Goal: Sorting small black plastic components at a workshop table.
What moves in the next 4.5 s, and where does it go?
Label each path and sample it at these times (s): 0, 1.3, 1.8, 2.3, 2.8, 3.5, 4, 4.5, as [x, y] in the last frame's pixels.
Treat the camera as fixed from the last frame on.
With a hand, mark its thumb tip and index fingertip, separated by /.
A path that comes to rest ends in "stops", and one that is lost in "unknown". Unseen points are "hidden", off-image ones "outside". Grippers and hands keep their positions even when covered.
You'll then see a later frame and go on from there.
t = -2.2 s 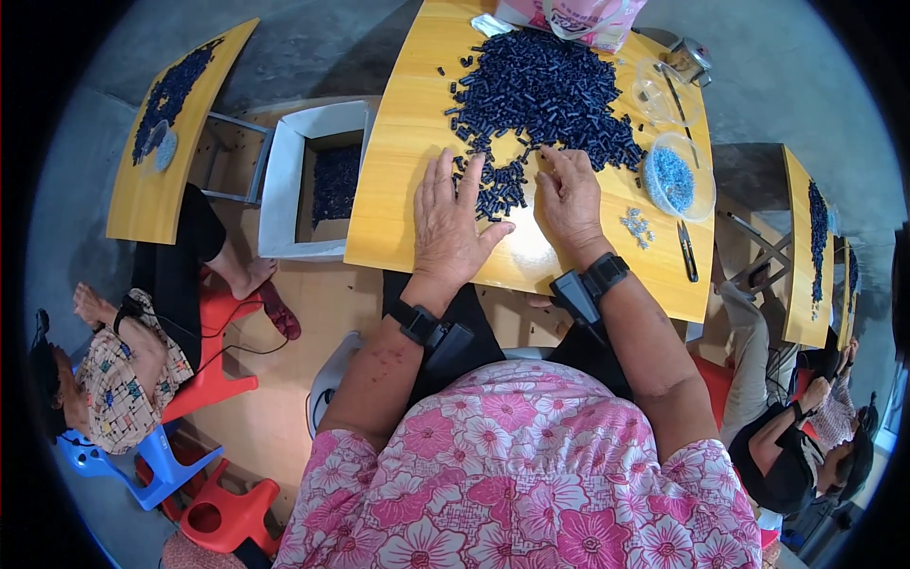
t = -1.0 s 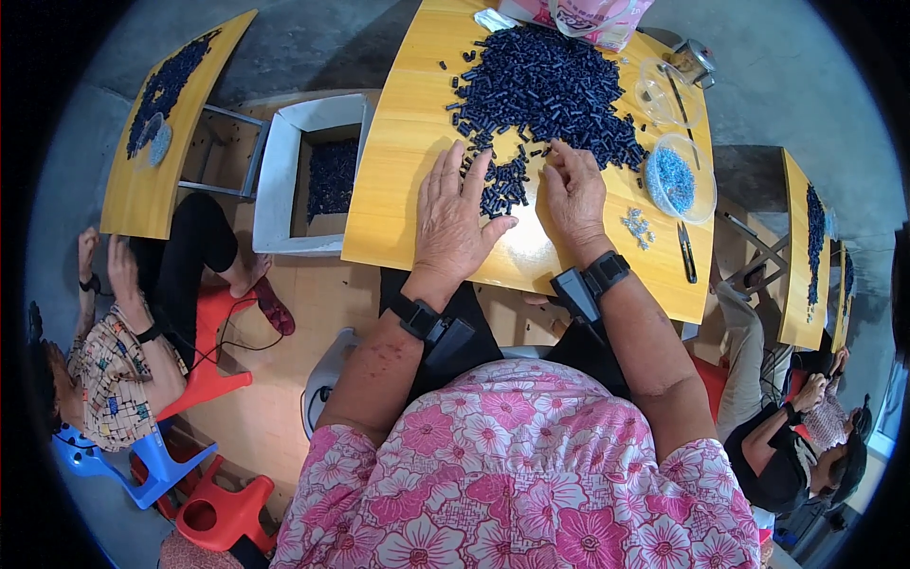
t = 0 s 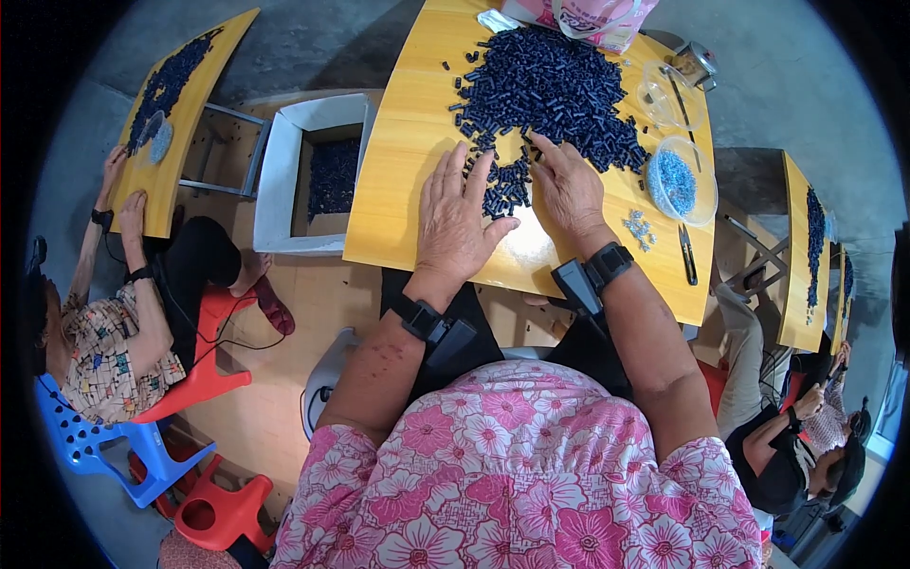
right hand: [541, 169]/[535, 142] [543, 176]/[532, 153] [535, 178]/[525, 147] [527, 164]/[510, 140] [509, 156]/[490, 136] [477, 143]/[456, 124] [496, 147]/[480, 138] [535, 164]/[518, 148]

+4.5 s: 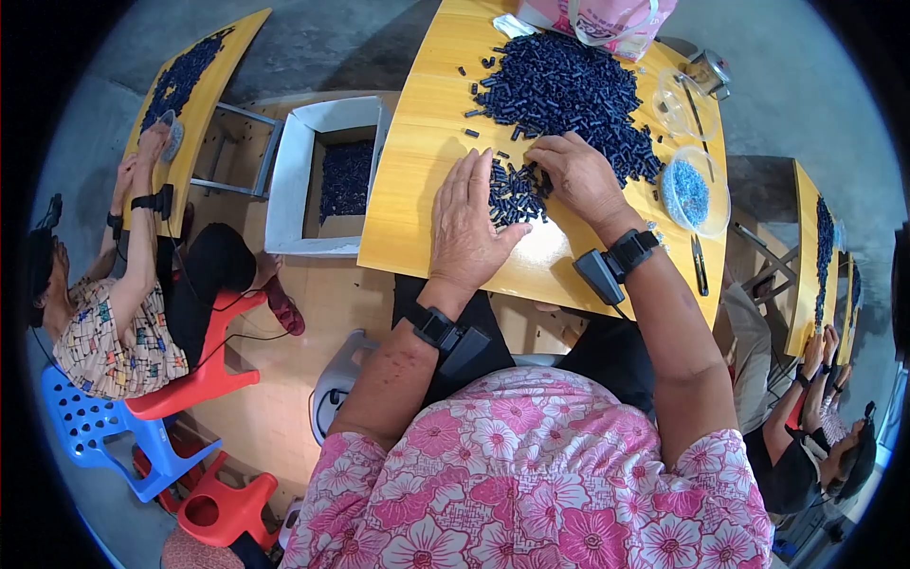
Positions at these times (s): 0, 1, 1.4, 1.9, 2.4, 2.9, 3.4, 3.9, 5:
small black plastic tube: hidden hidden hidden hidden hidden hidden hidden [551, 197] [568, 226]
right hand: [550, 172]/[533, 156] [516, 165]/[497, 147] [559, 180]/[537, 159] [581, 194]/[576, 173] [575, 211]/[571, 203] [566, 215]/[563, 210] [572, 206]/[566, 200] [559, 201]/[556, 192] [574, 235]/[571, 229]

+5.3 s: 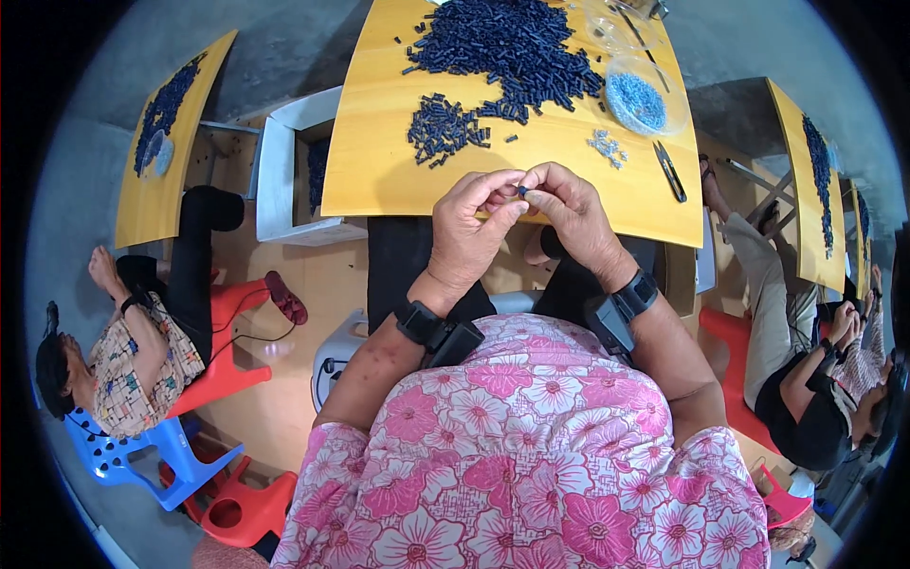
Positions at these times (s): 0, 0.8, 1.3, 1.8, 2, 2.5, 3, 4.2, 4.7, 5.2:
small black plastic tube: [522, 191] [539, 230] [538, 234] [540, 236] [541, 243] [529, 247] [526, 241] [533, 255] stops
left hand: [517, 205]/[519, 177] [535, 237]/[534, 218] [533, 242]/[530, 213] [534, 243]/[536, 218] [535, 248]/[540, 230] [528, 256]/[531, 249] [524, 249]/[525, 245] [531, 263]/[532, 259] stops
right hand: [529, 195]/[524, 190] [548, 240]/[548, 232] [543, 248]/[538, 231] [542, 249]/[537, 233] [544, 252]/[539, 238] [534, 254]/[528, 243] [599, 203]/[600, 199] [620, 169]/[620, 161] [624, 174]/[623, 167] [618, 174]/[617, 170]

